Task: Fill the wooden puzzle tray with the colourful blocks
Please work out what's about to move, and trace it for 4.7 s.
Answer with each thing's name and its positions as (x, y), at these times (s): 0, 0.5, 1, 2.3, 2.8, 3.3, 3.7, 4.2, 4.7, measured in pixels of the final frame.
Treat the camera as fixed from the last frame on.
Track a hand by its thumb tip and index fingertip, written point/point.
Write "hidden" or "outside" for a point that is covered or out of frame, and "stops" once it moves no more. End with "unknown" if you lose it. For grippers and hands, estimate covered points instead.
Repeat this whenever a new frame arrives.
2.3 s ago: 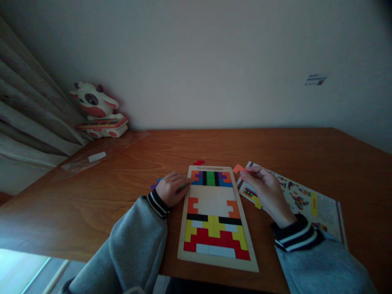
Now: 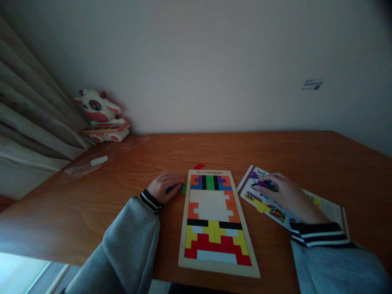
black straight puzzle block: hidden hidden (263, 181) (239, 183) (240, 181) (234, 181) (206, 191) stops
left hand: (179, 185)/(185, 182) (181, 187)/(187, 184) (182, 186)/(187, 184) (185, 188)/(190, 184) (185, 184)/(190, 180) (195, 196)/(199, 189) (195, 196)/(199, 187) (198, 204)/(203, 194) (196, 198)/(201, 191)
right hand: (258, 185)/(260, 182) (255, 185)/(258, 184) (252, 185)/(256, 186) (240, 180)/(237, 182) (242, 177)/(239, 181) (233, 178)/(228, 177) (208, 190)/(206, 191) (210, 188)/(213, 175) (223, 184)/(215, 180)

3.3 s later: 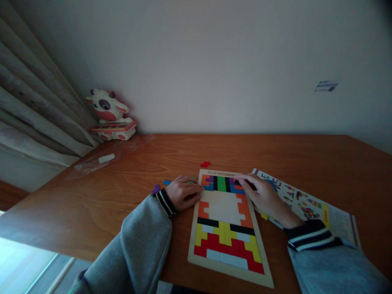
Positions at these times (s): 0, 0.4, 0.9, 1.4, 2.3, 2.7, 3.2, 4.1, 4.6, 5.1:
black straight puzzle block: (241, 184) (212, 193) (208, 191) (212, 192) stops
red zigzag puzzle block: (205, 165) (205, 165) (205, 165) (205, 165) (197, 165) (194, 176) (193, 182) (218, 195) (235, 214) (238, 220)
left hand: (200, 197)/(205, 191) (200, 197)/(204, 189) (203, 206)/(209, 196) (201, 200)/(206, 192) (201, 178)/(200, 168) (192, 183)/(194, 177) (194, 184)/(195, 178) (214, 197)/(217, 192) (214, 201)/(219, 199) (213, 203)/(218, 199)
right hand: (240, 181)/(234, 180) (213, 192)/(211, 192) (216, 190)/(219, 177) (229, 187)/(220, 182) (255, 170)/(249, 166) (263, 169)/(259, 166) (260, 170)/(257, 166) (224, 192)/(219, 188) (234, 209)/(232, 208) (233, 214)/(235, 200)

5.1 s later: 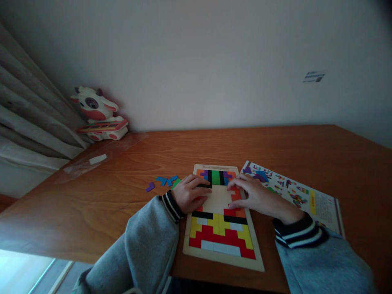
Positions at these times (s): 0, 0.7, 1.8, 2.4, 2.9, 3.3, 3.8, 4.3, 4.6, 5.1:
yellow T-shaped puzzle block: (257, 202) (257, 202) (253, 195) (222, 184) (206, 199) (205, 201) stops
left hand: (206, 197)/(211, 192) (206, 196)/(211, 193) (201, 190)/(207, 187) (198, 188)/(205, 185) (199, 189)/(205, 187) (197, 193)/(206, 187) (197, 190)/(205, 186) (188, 185)/(192, 175) (175, 198)/(174, 169) (173, 195)/(174, 171)
right hand: (226, 206)/(228, 192) (246, 178)/(248, 179) (252, 199)/(257, 196) (221, 185)/(220, 182) (204, 201)/(206, 194) (205, 205)/(206, 197) (217, 181)/(220, 182) (266, 179)/(267, 170) (259, 182)/(255, 174) (257, 184)/(254, 176)

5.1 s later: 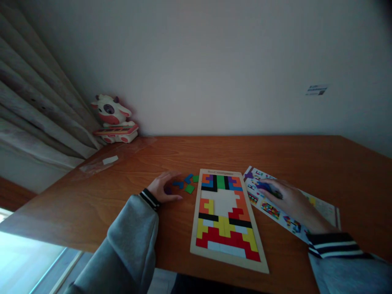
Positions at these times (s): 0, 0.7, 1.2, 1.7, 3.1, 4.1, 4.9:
blue L-shaped puzzle block: (265, 186) (268, 190) (270, 188) (270, 178) (234, 192) (236, 180) (234, 198)
blue L-shaped puzzle block: (178, 185) (182, 188) (183, 182) (202, 178) (207, 182) stops
left hand: (180, 197)/(181, 174) (179, 189)/(181, 184) (181, 185)/(182, 180) (202, 181)/(201, 174) (206, 187)/(208, 180) stops
right hand: (262, 190)/(259, 182) (264, 193)/(265, 187) (267, 189)/(264, 188) (270, 178)/(266, 174) (230, 195)/(229, 189) (239, 182)/(238, 179) (234, 208)/(228, 198)

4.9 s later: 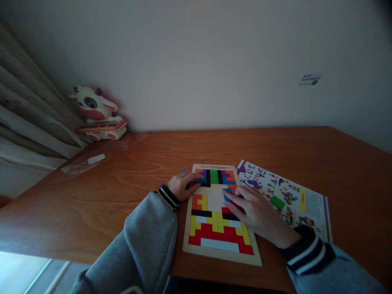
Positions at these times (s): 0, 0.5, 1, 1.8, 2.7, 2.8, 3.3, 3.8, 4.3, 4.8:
blue L-shaped puzzle block: (199, 180) (199, 180) (179, 164) (189, 171) (200, 172) (201, 174) (202, 174) (200, 173) (197, 169) (202, 170)
green square puzzle block: (277, 203) (277, 203) (279, 203) (250, 175) (227, 182) (222, 188) (219, 192) (215, 193) (198, 191) (197, 189)
left hand: (199, 184)/(202, 178) (199, 184)/(202, 178) (179, 167)/(178, 161) (189, 176)/(189, 167) (201, 175)/(200, 169) (201, 177)/(201, 171) (202, 178)/(202, 173) (201, 177)/(200, 171) (199, 172)/(197, 167) (202, 176)/(198, 169)
right hand: (228, 204)/(221, 194) (236, 196)/(231, 192) (273, 204)/(273, 196) (251, 171)/(249, 173) (228, 183)/(223, 180) (226, 191)/(219, 189) (220, 198)/(216, 193) (216, 197)/(213, 192) (202, 196)/(202, 197) (204, 179)/(203, 171)

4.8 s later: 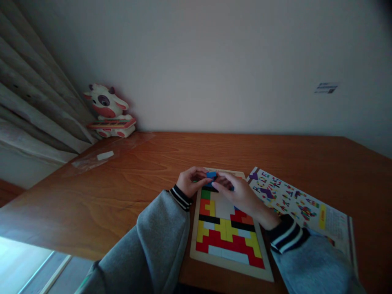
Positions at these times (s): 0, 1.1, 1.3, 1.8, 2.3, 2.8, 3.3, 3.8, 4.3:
blue L-shaped puzzle block: (211, 175) (242, 173) (243, 173) (241, 174) (232, 179) (221, 211) stops
green square puzzle block: hidden (193, 181) (213, 192) (216, 196) stops
left hand: (211, 181)/(207, 173) (190, 187)/(191, 177) (206, 197)/(209, 187) (211, 206)/(218, 199) (212, 204)/(217, 198) (212, 205)/(216, 198) (207, 199)/(212, 193) (207, 204)/(213, 200) (207, 202)/(210, 199)
right hand: (214, 184)/(212, 176) (243, 169)/(243, 175) (242, 168)/(243, 175) (240, 170)/(240, 177) (232, 178)/(231, 174) (217, 210)/(215, 206) (224, 192)/(223, 190) (220, 199)/(217, 196) (223, 195)/(217, 192)

